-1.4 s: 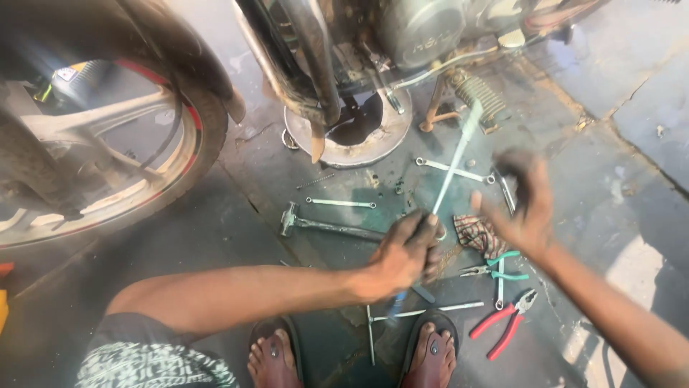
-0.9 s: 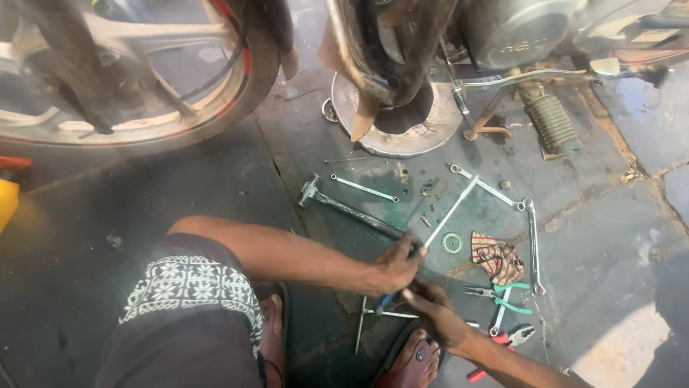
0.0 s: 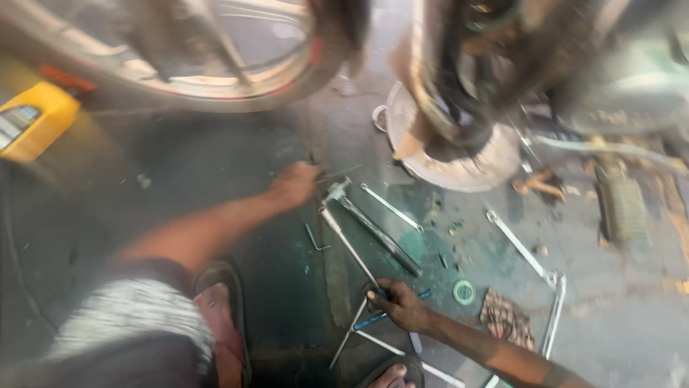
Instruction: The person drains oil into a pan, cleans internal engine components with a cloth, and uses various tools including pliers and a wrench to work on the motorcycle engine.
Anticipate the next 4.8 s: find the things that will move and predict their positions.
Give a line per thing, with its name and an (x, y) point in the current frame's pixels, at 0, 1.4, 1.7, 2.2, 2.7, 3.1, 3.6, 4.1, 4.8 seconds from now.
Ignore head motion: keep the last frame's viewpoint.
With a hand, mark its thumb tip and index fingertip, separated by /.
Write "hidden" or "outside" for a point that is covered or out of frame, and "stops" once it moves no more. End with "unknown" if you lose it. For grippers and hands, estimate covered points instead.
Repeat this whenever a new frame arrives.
blue T-handle socket wrench: (361, 264) (371, 234) (466, 236) (574, 141) (627, 109) (613, 126) (604, 128) (594, 116) (617, 126)
left hand: (316, 181)/(317, 180) (251, 265)/(247, 245) (433, 210)/(400, 215) (565, 77)/(552, 84) (626, 133)/(609, 41) (589, 261)/(643, 196) (599, 244)/(624, 216) (635, 233)/(641, 189) (645, 178)/(664, 164)
right hand: (370, 297)/(368, 300) (375, 237)/(372, 224) (473, 250)/(474, 230) (586, 219)/(585, 185) (658, 190)/(629, 149) outside outside outside (633, 258)/(637, 257)

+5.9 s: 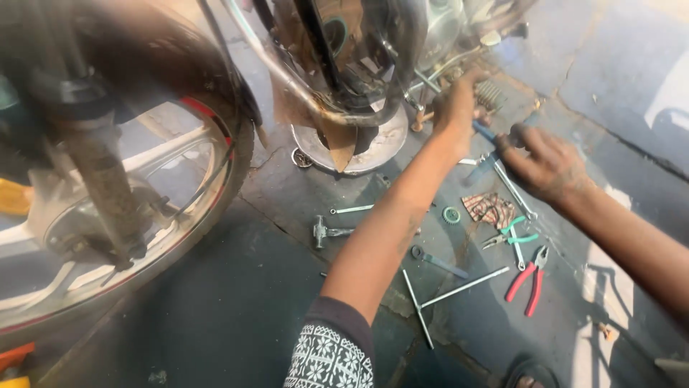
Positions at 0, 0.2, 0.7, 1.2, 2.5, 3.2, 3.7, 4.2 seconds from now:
blue T-handle socket wrench: (458, 108) (461, 102) (479, 110) (487, 108) (456, 105) (455, 105) (449, 104) (461, 106)
left hand: (487, 64)/(487, 78) (486, 61)/(485, 69) (484, 75)/(470, 88) (475, 77)/(462, 91) (451, 70)/(452, 80) (450, 68)/(445, 81) (442, 67)/(438, 79) (447, 63)/(442, 76)
right hand: (512, 145)/(511, 135) (531, 143)/(543, 129) (499, 151)/(515, 137) (501, 158)/(509, 140) (511, 163)/(529, 147) (522, 144)/(496, 158) (527, 155)/(497, 169) (508, 168)/(510, 149)

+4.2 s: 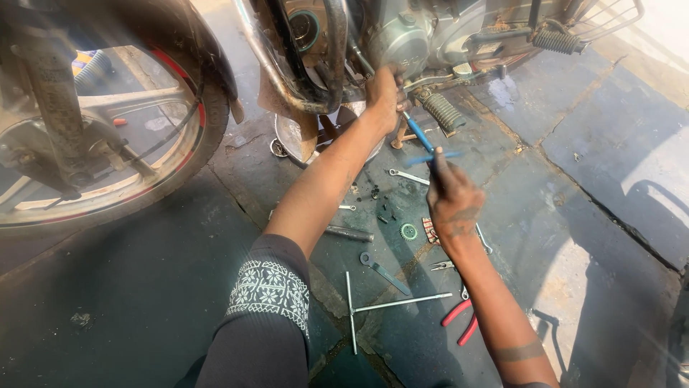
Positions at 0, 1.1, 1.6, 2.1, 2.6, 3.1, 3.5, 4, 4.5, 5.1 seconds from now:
blue T-handle socket wrench: (394, 101) (364, 215) (340, 241) (345, 262) (350, 282) stops
green-handled needle-nose pliers: (445, 265) (445, 265) (445, 265) (445, 265) (445, 265) (445, 265) (445, 265) (445, 265) (445, 265) (437, 277)
left hand: (401, 68)/(395, 80) (391, 208)/(387, 215) (364, 236)/(360, 238) (370, 269)/(355, 264) (359, 297)/(342, 287) (262, 132)/(250, 123) (300, 66)/(300, 54) (296, 78)/(293, 59) (303, 133)/(302, 124) (297, 62)/(297, 55)
right hand: (435, 170)/(438, 151) (364, 55)/(369, 39) (351, 48)/(355, 45) (353, 83)/(357, 79) (357, 217)/(353, 215) (367, 235)/(364, 235) (362, 220)/(361, 218) (358, 164)/(352, 163) (426, 254)/(426, 252) (448, 292)/(442, 269)

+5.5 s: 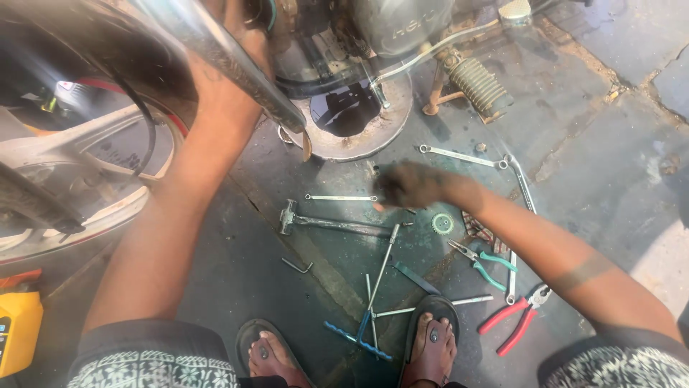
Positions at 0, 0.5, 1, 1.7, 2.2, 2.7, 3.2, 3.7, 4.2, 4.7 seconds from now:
green-handled needle-nose pliers: (481, 262) (481, 262) (481, 262) (481, 262) (481, 262) (481, 262) (481, 262) (481, 262) (483, 276) (482, 278)
left hand: (255, 35)/(251, 14) (273, 33)/(267, 41) (273, 42)/(268, 48) (266, 28)/(271, 14) (256, 42)/(254, 28) (219, 50)/(212, 41) (248, 87)/(224, 75) unknown
right hand: (378, 206)/(397, 196) (335, 198)/(326, 178) (342, 196)/(336, 175) (376, 194)/(375, 177) (363, 192)/(360, 173) (294, 63)/(301, 49) (371, 174)/(361, 174) (388, 236)/(382, 231) (492, 263)/(498, 256) (483, 274)/(486, 283)

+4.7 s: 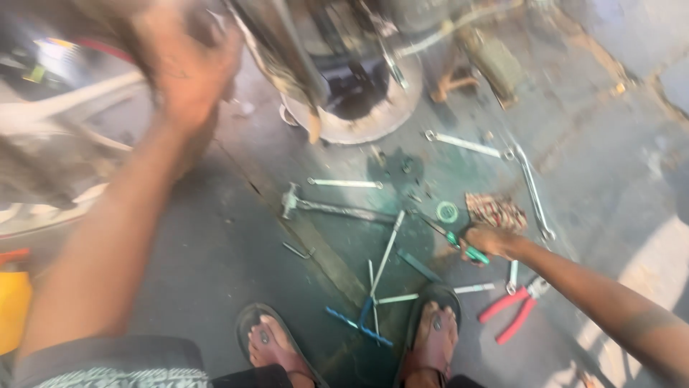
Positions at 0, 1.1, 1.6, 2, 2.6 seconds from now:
green-handled needle-nose pliers: (455, 240) outside outside outside (395, 188)
left hand: (209, 16)/(196, 15) (248, 26)/(233, 12) (256, 37)/(245, 25) (259, 34)/(249, 18) (219, 29)/(209, 7)
right hand: (456, 237)/(458, 245) outside outside (298, 14)/outside (407, 212)/(392, 186)

